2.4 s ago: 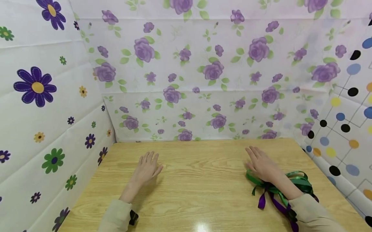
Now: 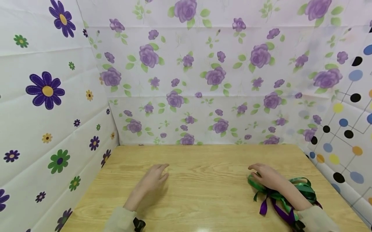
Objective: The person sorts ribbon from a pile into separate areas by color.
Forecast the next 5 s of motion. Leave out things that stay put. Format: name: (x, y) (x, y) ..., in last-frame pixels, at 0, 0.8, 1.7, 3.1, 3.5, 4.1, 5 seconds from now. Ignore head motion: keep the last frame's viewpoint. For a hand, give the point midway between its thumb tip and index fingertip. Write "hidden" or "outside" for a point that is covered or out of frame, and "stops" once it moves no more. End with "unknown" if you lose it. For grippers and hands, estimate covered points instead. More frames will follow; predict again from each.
light green satin ribbon: (276, 195) (275, 195) (252, 169) (223, 158) (212, 157) (205, 157) (202, 157)
left hand: (167, 168) (181, 177) (207, 164) (174, 161) (162, 158) (151, 159) (145, 156)
right hand: (246, 170) (246, 174) (230, 162) (231, 158) (238, 155) (247, 154) (254, 151)

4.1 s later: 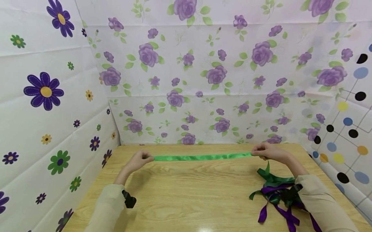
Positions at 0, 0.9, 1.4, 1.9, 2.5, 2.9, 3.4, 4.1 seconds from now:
light green satin ribbon: (206, 157) (201, 154) (202, 156) (202, 159) (202, 161) (204, 165) stops
left hand: (151, 159) (145, 156) (141, 154) (140, 154) (147, 156) (151, 158) (157, 158) (165, 160)
right hand: (249, 154) (256, 151) (259, 151) unknown

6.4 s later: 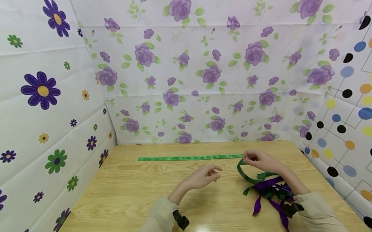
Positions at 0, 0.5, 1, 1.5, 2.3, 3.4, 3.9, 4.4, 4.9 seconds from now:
dark green satin ribbon: (247, 161) (235, 163) (227, 163) (218, 161) (208, 165) (202, 168) (200, 166) (200, 164) (200, 162)
left hand: (219, 171) (227, 161) (210, 165) (192, 160) (169, 164) (154, 167) (150, 165) (149, 163) (146, 161)
right hand: (240, 160) (231, 162) (233, 160) (239, 160) (243, 162) (249, 162) stops

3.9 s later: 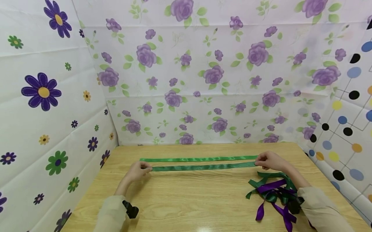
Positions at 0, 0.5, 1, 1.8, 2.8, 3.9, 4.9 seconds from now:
left hand: (151, 167) (150, 164) (148, 163) (147, 163) (152, 162) (164, 164) (177, 172)

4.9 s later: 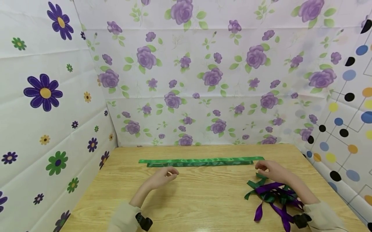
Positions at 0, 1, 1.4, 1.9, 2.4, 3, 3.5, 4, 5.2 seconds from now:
dark green satin ribbon: (266, 178) (266, 178) (269, 176) (265, 173) (251, 169) (229, 166) (214, 165) (207, 168) (197, 169)
left hand: (176, 173) (197, 177) (201, 178) (207, 181) (219, 175) (223, 169) (192, 167) (173, 172) (142, 172)
right hand: (252, 170) (267, 173) (268, 174) (261, 170) (244, 164) (228, 162) (232, 162) (241, 165) (244, 162)

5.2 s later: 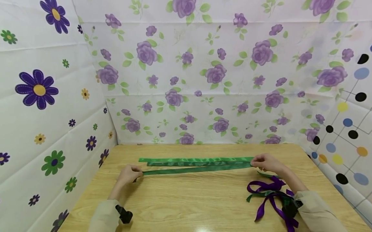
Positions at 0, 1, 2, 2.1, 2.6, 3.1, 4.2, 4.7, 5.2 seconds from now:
dark green satin ribbon: (276, 180) (276, 180) (276, 180) (276, 180) (276, 180) (276, 180) (276, 180) (288, 185) (301, 190)
left hand: (142, 171) (143, 168) (142, 164) (141, 164) (141, 162) (150, 163) (168, 171) (175, 174) (185, 175)
right hand: (247, 163) (251, 164) (254, 162) (254, 162) (254, 161) (254, 163) (273, 171) unknown

